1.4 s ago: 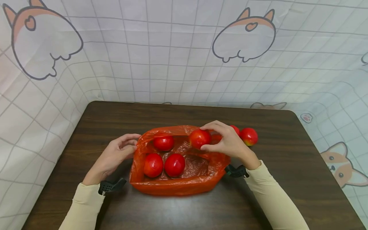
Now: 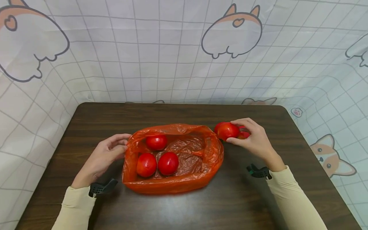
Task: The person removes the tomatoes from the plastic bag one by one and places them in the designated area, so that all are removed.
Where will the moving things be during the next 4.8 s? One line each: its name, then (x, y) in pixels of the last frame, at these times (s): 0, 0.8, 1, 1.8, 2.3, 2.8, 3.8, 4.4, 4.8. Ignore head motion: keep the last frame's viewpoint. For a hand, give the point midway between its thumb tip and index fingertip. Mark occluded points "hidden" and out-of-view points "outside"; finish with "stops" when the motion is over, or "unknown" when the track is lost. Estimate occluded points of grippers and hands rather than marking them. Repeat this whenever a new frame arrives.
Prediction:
red tomato: (228, 132) (247, 127) (250, 126) (260, 126) (262, 130) (260, 133) (259, 134) stops
right hand: (226, 131) (245, 127) (248, 127) (257, 127) (258, 130) (257, 133) (257, 134) (257, 128) (247, 126)

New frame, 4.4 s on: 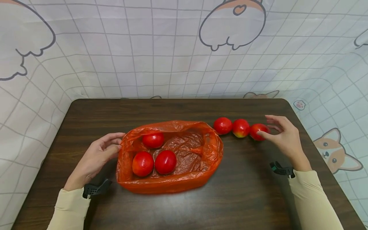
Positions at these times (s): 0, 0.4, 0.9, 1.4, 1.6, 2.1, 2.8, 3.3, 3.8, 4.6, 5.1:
right hand: (258, 124) (248, 122) (232, 121) (219, 121) (213, 122) (201, 124) (186, 128) (177, 135) (172, 145) (169, 151) (168, 155)

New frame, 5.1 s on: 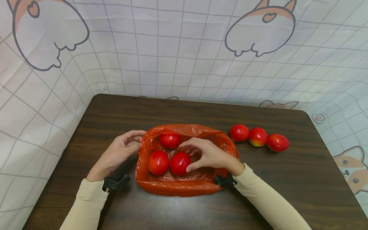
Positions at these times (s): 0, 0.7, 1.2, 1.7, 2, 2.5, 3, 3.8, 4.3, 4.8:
red tomato: (181, 164) (181, 164) (186, 160) (191, 155) (195, 153) (203, 149) (217, 144) (243, 140) (252, 143) (252, 149)
right hand: (183, 156) (183, 160) (188, 156) (194, 152) (197, 149) (206, 146) (219, 141) (243, 139) (252, 141) (252, 146)

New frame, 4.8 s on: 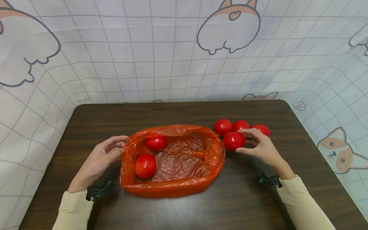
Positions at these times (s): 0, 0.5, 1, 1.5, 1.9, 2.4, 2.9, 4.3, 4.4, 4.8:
right hand: (236, 139) (233, 142) (231, 144) (233, 144) (235, 139) (226, 135) (206, 136) (163, 144) (162, 144) (158, 142)

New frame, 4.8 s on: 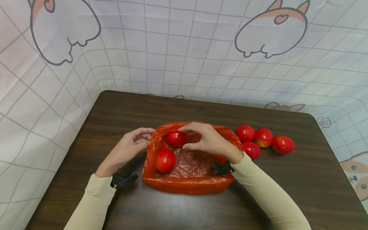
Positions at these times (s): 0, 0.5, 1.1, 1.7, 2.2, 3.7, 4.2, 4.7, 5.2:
red tomato: (176, 137) (176, 137) (174, 138) (174, 139) (176, 139) (196, 136) (205, 135) (214, 135) (225, 136)
right hand: (181, 139) (177, 136) (176, 135) (175, 138) (178, 137) (199, 136) (209, 136) (219, 136) (229, 137)

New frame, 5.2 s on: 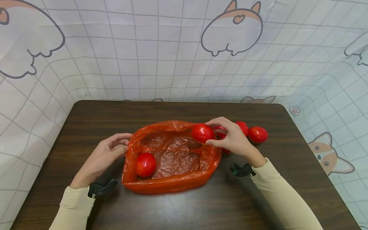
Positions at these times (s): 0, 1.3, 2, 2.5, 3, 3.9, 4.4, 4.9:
red tomato: (202, 134) (233, 132) (245, 135) (249, 140) (249, 143) (247, 147) stops
right hand: (205, 133) (234, 132) (245, 135) (249, 140) (248, 143) (246, 146) (249, 145) (245, 140)

